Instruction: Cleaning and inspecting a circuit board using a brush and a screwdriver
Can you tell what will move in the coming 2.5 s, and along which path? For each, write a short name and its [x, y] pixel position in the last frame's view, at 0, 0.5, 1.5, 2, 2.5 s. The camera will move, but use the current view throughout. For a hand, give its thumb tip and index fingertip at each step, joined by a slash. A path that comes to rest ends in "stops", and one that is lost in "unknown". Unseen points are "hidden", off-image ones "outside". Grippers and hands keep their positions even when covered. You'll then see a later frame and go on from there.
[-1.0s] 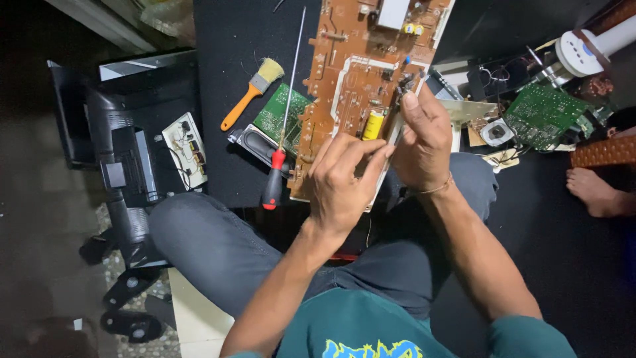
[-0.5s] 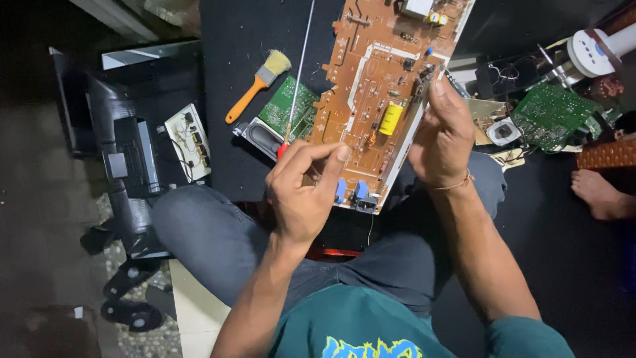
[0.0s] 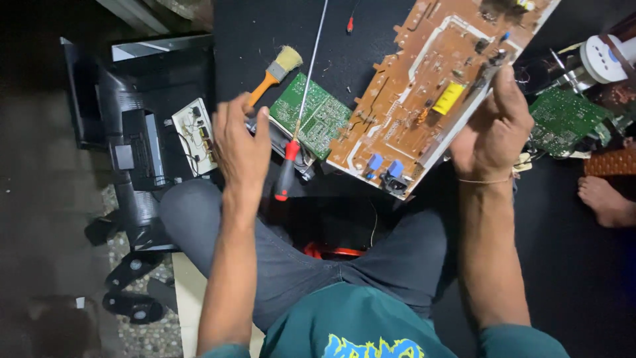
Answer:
large brown circuit board: [437, 85] [426, 88] [426, 75] stops
orange-handled paintbrush: [270, 79] [265, 75] [428, 129] [422, 140] [408, 153]
left hand: [264, 110]/[248, 98] [250, 96]/[240, 93] [413, 143]/[408, 133] [432, 143]/[441, 123] [422, 149]/[432, 138]
right hand: [502, 70]/[483, 52] [488, 72]/[473, 58] [474, 76]/[465, 85] [471, 77]/[455, 83] [476, 76]/[453, 72]

